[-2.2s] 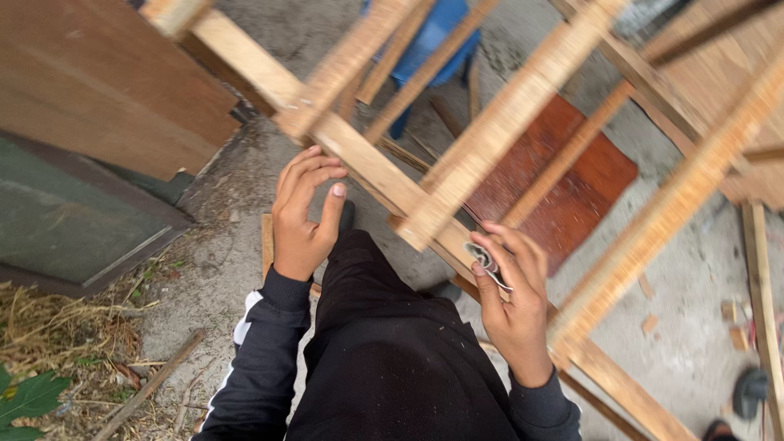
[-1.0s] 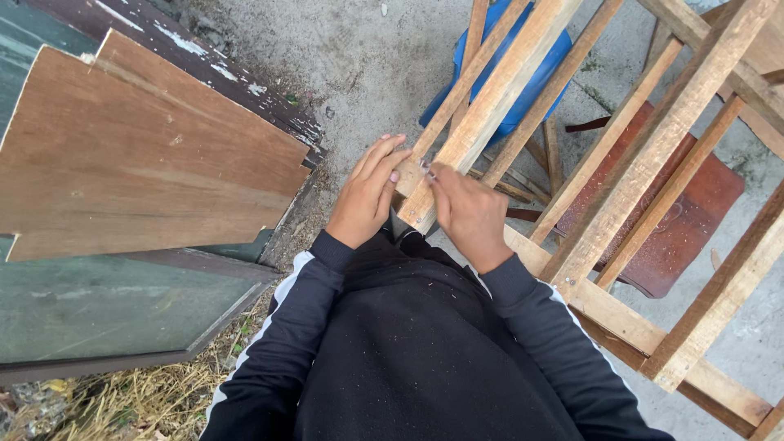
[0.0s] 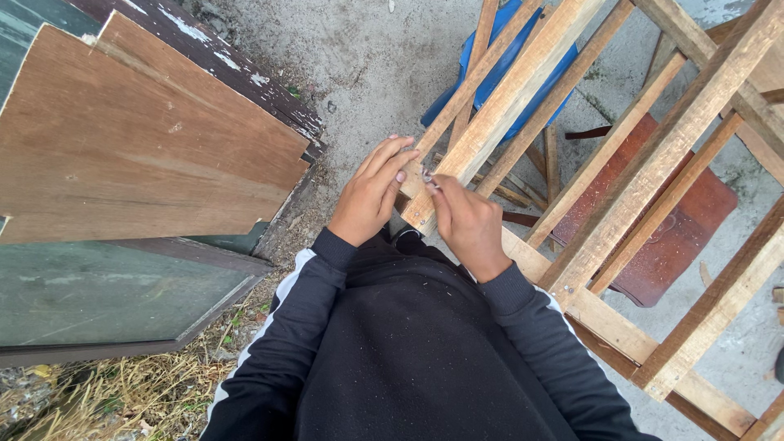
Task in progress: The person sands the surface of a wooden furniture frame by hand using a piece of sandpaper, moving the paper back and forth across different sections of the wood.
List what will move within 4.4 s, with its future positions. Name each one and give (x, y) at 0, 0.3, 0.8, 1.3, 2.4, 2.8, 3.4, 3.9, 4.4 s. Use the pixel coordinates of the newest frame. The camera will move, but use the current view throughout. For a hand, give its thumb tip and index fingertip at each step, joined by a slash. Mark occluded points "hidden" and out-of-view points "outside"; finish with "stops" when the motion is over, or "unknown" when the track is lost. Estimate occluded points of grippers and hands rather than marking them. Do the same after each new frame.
folded reddish-brown sandpaper: (428, 178) (436, 183) (422, 196) (466, 199) (558, 287) (547, 291) (555, 292) (617, 287) (601, 312)
left hand: (402, 173)/(416, 151) (400, 173)/(415, 152) (400, 170)/(417, 149) (451, 195)/(477, 162) (537, 256)/(548, 236) (550, 248)/(540, 241) (550, 241)/(535, 242) (600, 272)/(616, 240) (593, 275)/(618, 258)
right hand: (431, 194)/(432, 187) (434, 189)/(429, 188) (430, 196)/(427, 191) (472, 215)/(479, 207) (570, 288)/(573, 272) (562, 285)/(559, 278) (567, 293)/(565, 283) (626, 302)/(633, 291) (588, 323)/(610, 308)

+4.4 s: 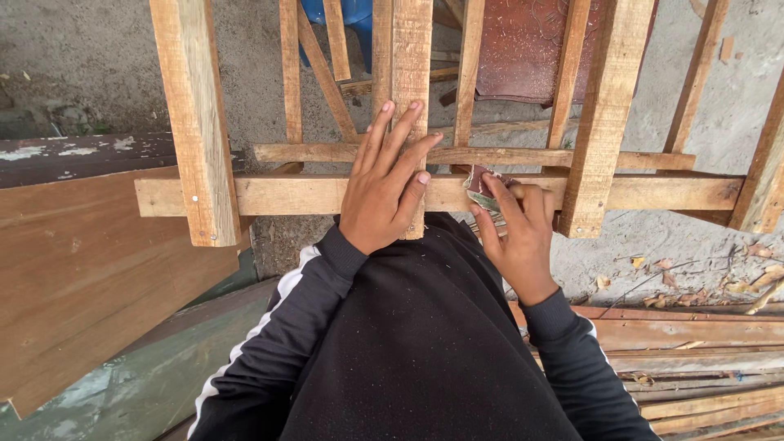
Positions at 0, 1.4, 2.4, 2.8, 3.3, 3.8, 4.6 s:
folded reddish-brown sandpaper: (483, 190) (485, 192) (412, 212) (390, 214) (397, 110) (380, 153) (363, 177)
left hand: (423, 173)/(437, 136) (421, 168)/(440, 144) (375, 175)/(380, 159) (342, 175)/(346, 166) (241, 166)/(209, 112) (225, 168)/(178, 125) (163, 172)/(174, 157)
right hand: (477, 209)/(488, 181) (469, 213)/(467, 187) (417, 207)/(413, 197) (409, 201)/(383, 185) (418, 153)/(401, 140) (405, 165)/(384, 155) (379, 189)/(375, 176)

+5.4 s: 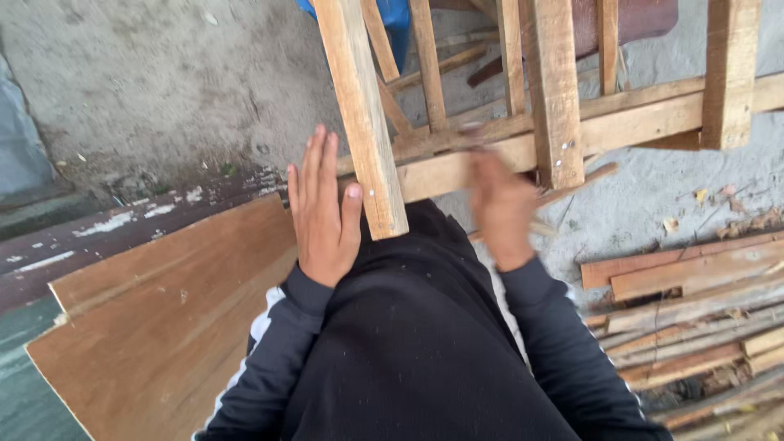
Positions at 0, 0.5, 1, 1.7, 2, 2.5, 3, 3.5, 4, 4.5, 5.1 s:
folded reddish-brown sandpaper: (472, 136) (435, 148) (428, 157) (383, 200) (376, 185) (341, 58) (375, 138) outside (359, 50) outside outside
left hand: (355, 188)/(331, 139) (368, 187)/(348, 137) (370, 100)/(377, 66) (383, 76)/(381, 72) (368, 68)/(389, 52) outside outside outside outside outside outside
right hand: (472, 162)/(467, 152) (444, 172)/(446, 173) (427, 180)/(426, 178) (362, 203)/(404, 174) (353, 197)/(407, 168) (320, 32)/(396, 49) (374, 130)/(400, 138) (356, 3)/(397, 18) (361, 23)/(387, 44) outside/(385, 10) outside/(384, 22)

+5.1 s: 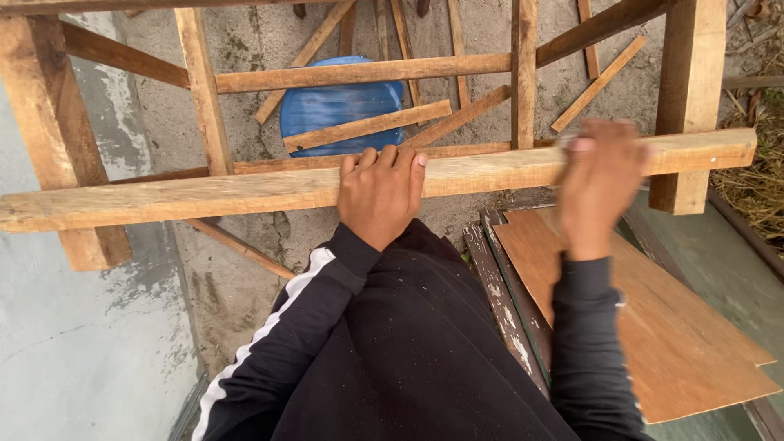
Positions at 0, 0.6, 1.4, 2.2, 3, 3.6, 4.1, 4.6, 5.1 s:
folded reddish-brown sandpaper: (570, 147) (467, 165) (496, 147) (549, 155) (520, 157) (583, 137) (643, 158) (617, 200) (594, 191)
left hand: (422, 157)/(409, 163) (418, 156)/(410, 158) (395, 165)/(385, 166) (395, 159)/(384, 169) (472, 191)/(482, 144) (474, 186)/(489, 144) (487, 192)/(506, 147) (504, 197)/(527, 149) (502, 198)/(526, 150)
right hand: (581, 140)/(575, 124) (482, 156)/(489, 130) (482, 121)/(505, 165) (559, 157)/(555, 133) (532, 164)/(525, 141) (584, 144)/(591, 123) (641, 164)/(689, 165) (670, 198)/(650, 155) (654, 193)/(618, 127)

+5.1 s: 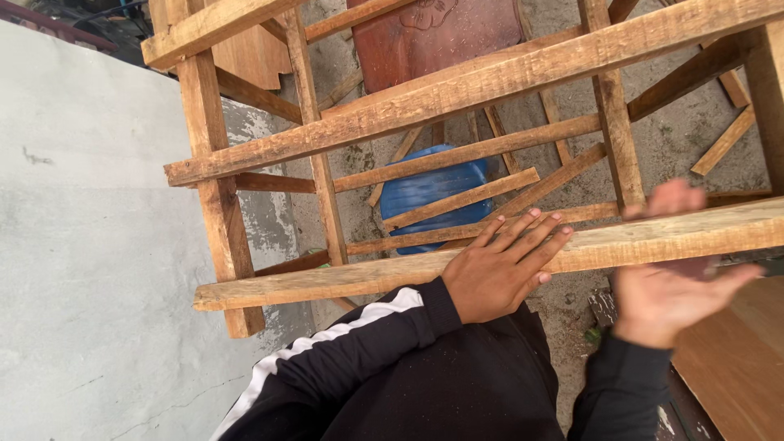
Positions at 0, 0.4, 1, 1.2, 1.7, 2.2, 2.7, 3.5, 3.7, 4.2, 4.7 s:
folded reddish-brown sandpaper: (681, 266) (670, 265) (582, 271) (691, 260) (702, 257) (629, 267) (652, 263) (582, 272) (482, 282) (537, 276) (457, 288)
left hand: (548, 280)/(567, 231) (548, 279)/(564, 231) (541, 273)/(559, 226) (548, 273)/(569, 229) (545, 271)/(569, 230) (545, 270)/(567, 228) (540, 275)/(562, 235) (437, 268)/(447, 231) (429, 261)/(435, 223) (431, 274)/(442, 237) (359, 267)/(365, 236)
right hand: (769, 268)/(697, 192) (732, 259)/(668, 191) (679, 240)/(592, 196) (741, 267)/(682, 196) (775, 264)/(709, 198) (736, 267)/(637, 201) (718, 275)/(636, 201) (622, 262)/(565, 204) (557, 251)/(496, 218) (564, 263)/(519, 215) (490, 259)/(450, 225)

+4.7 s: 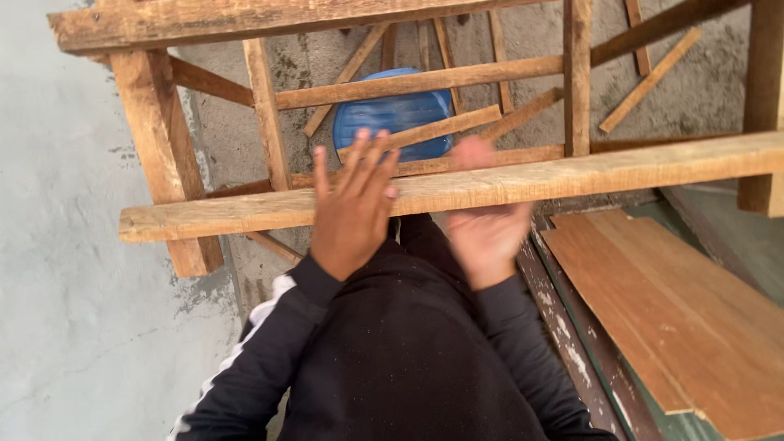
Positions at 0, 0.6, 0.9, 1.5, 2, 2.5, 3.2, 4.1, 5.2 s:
folded reddish-brown sandpaper: (488, 211) (448, 220) (378, 223) (353, 226) (342, 224) (250, 231) (304, 238) (226, 227) (181, 230)
left hand: (393, 184)/(395, 147) (314, 196)/(317, 162) (307, 195)/(313, 164) (317, 188)/(316, 161) (293, 187)/(306, 155) (158, 222)/(176, 191) (139, 228)/(168, 198) (120, 219)/(143, 183) (88, 218)/(125, 181)
right hand: (533, 178)/(482, 143) (476, 200)/(436, 153) (425, 193)/(376, 160) (401, 187)/(368, 154) (353, 192)/(317, 185) (258, 184)/(220, 172) (299, 242)/(304, 209) (237, 246)/(189, 191) (191, 245)/(149, 207)

